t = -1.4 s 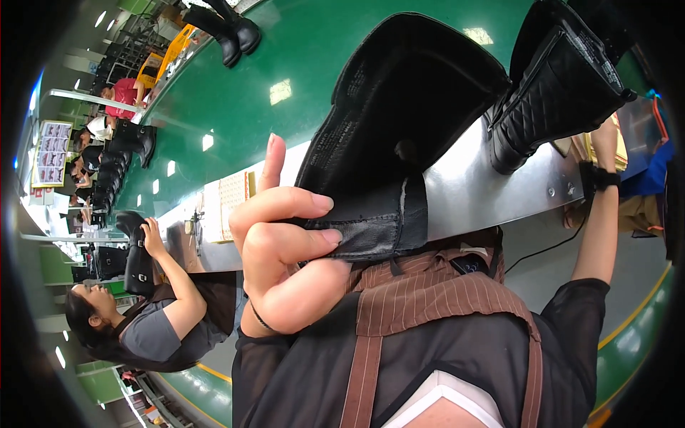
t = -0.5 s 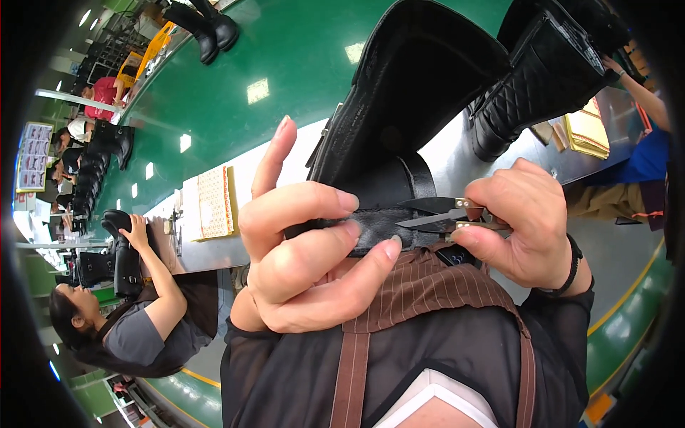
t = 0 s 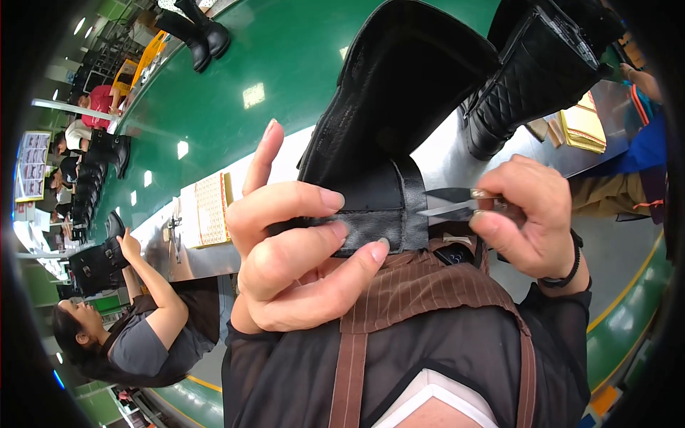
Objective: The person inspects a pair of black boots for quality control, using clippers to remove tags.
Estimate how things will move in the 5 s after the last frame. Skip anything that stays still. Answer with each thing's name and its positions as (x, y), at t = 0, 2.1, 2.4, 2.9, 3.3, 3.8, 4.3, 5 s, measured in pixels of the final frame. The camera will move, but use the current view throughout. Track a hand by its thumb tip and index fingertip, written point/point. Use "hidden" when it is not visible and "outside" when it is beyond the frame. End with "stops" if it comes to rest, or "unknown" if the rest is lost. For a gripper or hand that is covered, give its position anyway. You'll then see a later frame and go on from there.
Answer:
black quilted tall boot: (385, 123) (387, 108) (388, 104) (418, 108) (412, 122) (394, 121) (394, 116) (398, 129)
metal thread clippers: (466, 204) hidden hidden hidden hidden hidden hidden (449, 208)
left hand: (377, 248)/(383, 260) (353, 197)/(364, 199) (356, 201)/(366, 215) (363, 227)/(336, 239) (374, 233)/(375, 247) (354, 257)/(358, 251) (356, 219)/(363, 224) (366, 249)/(376, 276)
right hand: (471, 221)/(489, 201) (564, 100)/(567, 94) (592, 90)/(595, 85) (416, 218)/(398, 189) (660, 173)/(643, 163) (552, 113)/(561, 112) (581, 99)/(588, 100) (456, 225)/(482, 213)

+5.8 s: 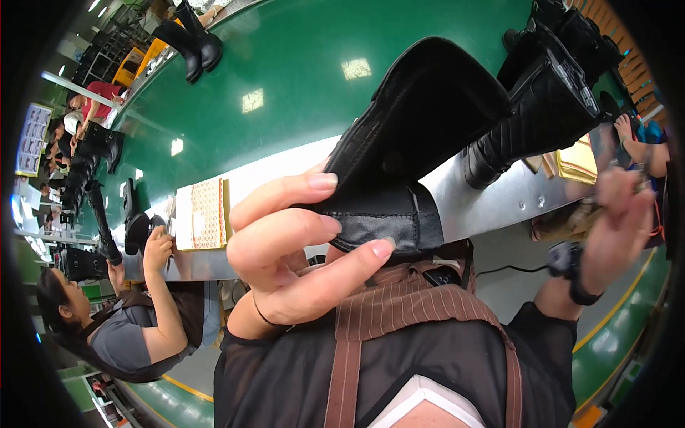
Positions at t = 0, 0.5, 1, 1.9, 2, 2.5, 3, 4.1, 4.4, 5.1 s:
black quilted tall boot: (412, 139) (382, 126) (354, 132) (368, 136) (366, 136) (365, 138) (346, 128) (228, 178) (239, 167) (230, 165)
black quilted tall boot: (535, 112) (535, 112) (535, 112) (535, 112) (535, 112) (535, 112) (535, 112) (535, 112) (539, 106) (508, 134)
left hand: (380, 241)/(388, 246) (359, 187)/(206, 155) (360, 235)/(295, 146) (301, 103)/(279, 41) (304, 110)/(275, 38) (265, 83)/(262, 43) (370, 225)/(368, 192) (308, 205)/(293, 189) (288, 221)/(269, 226) (444, 51)/(458, 80)
right hand: (637, 190)/(623, 168) (569, 124)/(569, 115) (466, 189)/(467, 180) (431, 54)/(407, 64) (429, 52)/(406, 63) (429, 92)/(426, 45) (392, 202)/(396, 207) (538, 177)/(568, 137) (564, 149)/(585, 126) (577, 180)/(600, 167)

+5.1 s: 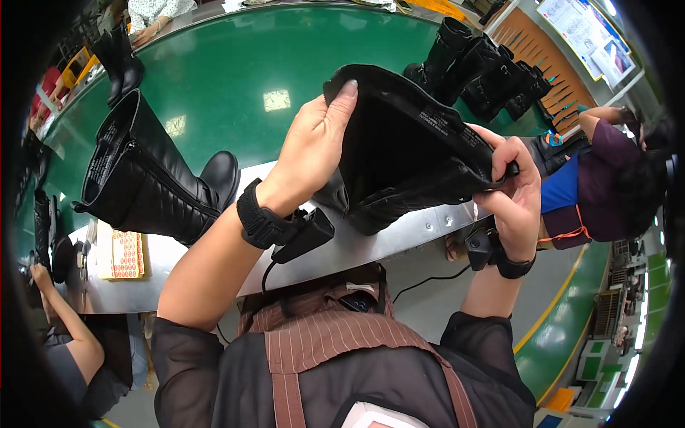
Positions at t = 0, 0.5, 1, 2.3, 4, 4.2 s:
black quilted tall boot: (407, 155) (408, 151) (416, 149) (418, 148) (354, 161) (353, 162)
left hand: (353, 83)/(365, 110) (325, 181)/(320, 151) (348, 202)/(346, 204) (360, 199)/(348, 218) (350, 152)/(347, 148) (347, 140)/(350, 150)
right hand: (479, 192)/(502, 176) (453, 155)/(496, 109) (375, 227)/(395, 189) (366, 217)/(372, 201) (363, 167)/(372, 153) (362, 166)/(371, 154)

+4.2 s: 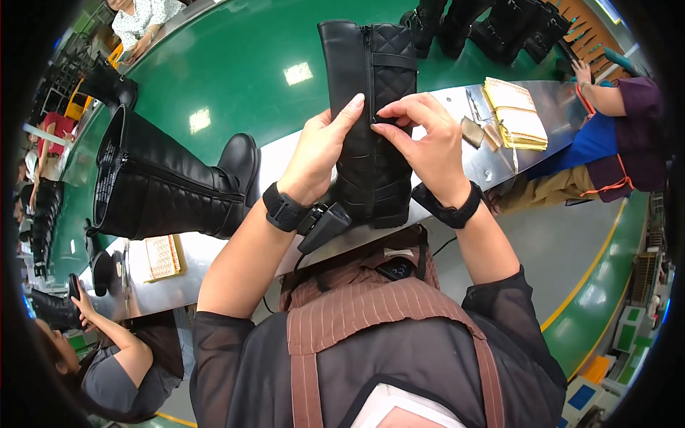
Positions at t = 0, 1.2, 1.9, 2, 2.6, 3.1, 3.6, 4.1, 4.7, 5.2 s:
black quilted tall boot: (166, 187) (166, 187) (166, 187) (166, 187) (166, 187) (166, 187) (170, 178) (193, 192) (205, 202) (282, 233)
black quilted tall boot: (371, 123) (368, 126) (362, 127) (360, 129) (356, 127) (387, 106) (395, 105) (409, 131) (425, 167) (368, 221)
left hand: (359, 100)/(366, 110) (351, 103)/(367, 110) (348, 111)/(363, 115) (347, 111)/(362, 113) (326, 104)/(345, 104) (296, 217)/(277, 206) (245, 209)/(237, 190) (252, 186)/(284, 166) (296, 200)/(290, 169) (256, 163)/(295, 148)
right hand: (380, 126)/(388, 112) (377, 142)/(390, 124) (377, 138)/(388, 132) (380, 138)/(390, 134) (455, 109)/(453, 66) (362, 202)/(368, 169) (355, 178)/(356, 159) (384, 171)/(349, 161) (353, 188)/(347, 151) (375, 148)/(344, 143)

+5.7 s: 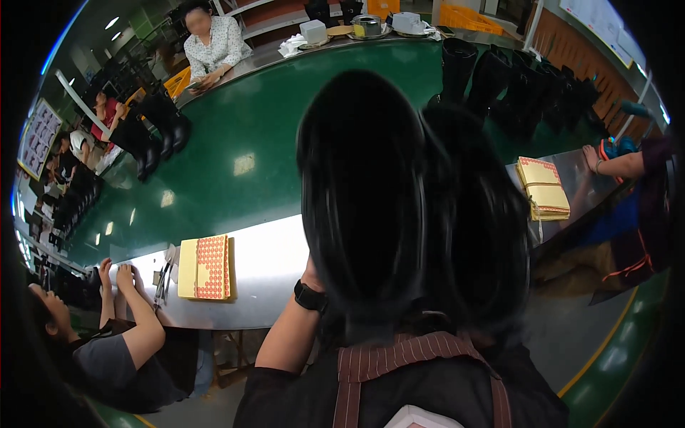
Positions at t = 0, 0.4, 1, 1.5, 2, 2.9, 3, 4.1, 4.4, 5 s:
black quilted tall boot: (362, 203) (329, 140) (335, 151) (336, 160) (327, 148) (408, 249) (408, 252) (355, 168) (345, 153) (248, 87)
black quilted tall boot: (476, 219) (413, 134) (406, 140) (407, 146) (404, 132) (516, 263) (517, 268) (398, 175) (385, 184) (274, 93)
left hand: (330, 222)/(361, 216) (312, 220)/(340, 205) (314, 221)/(338, 206) (313, 220)/(338, 205) (311, 221)/(331, 205) (353, 235)/(380, 234) (361, 237)/(387, 238) (408, 253)/(388, 208) (386, 225)/(366, 196) (275, 109)/(259, 113)
right hand: (433, 215)/(410, 215) (450, 213)/(428, 206) (442, 211)/(427, 204) (444, 210)/(425, 205) (443, 211)/(424, 205) (447, 242)/(438, 208) (446, 237)/(435, 206) (405, 282)/(411, 261) (409, 287)/(409, 266) (436, 262)/(439, 261)

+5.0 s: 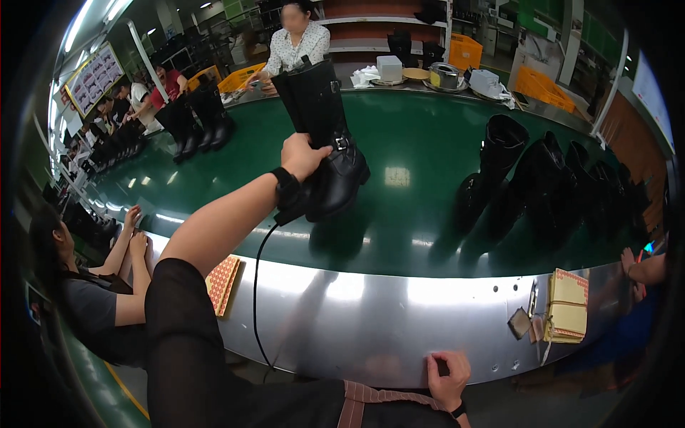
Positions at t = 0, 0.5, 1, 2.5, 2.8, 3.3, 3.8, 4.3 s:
black quilted tall boot: (300, 123) (316, 102) (312, 104) (310, 99) stops
black quilted tall boot: (330, 134) (346, 98) stops
pair of black buckled boots: (503, 187) (503, 187) (503, 187) (503, 187) (503, 187) (503, 179) (417, 181) (240, 155)
left hand: (328, 150)/(311, 147) (350, 139)/(338, 121) (330, 151)/(327, 136) (328, 137)/(331, 128) (484, 172)/(507, 132) (536, 179)/(521, 155) (377, 121)/(377, 109) (224, 136)/(220, 126)

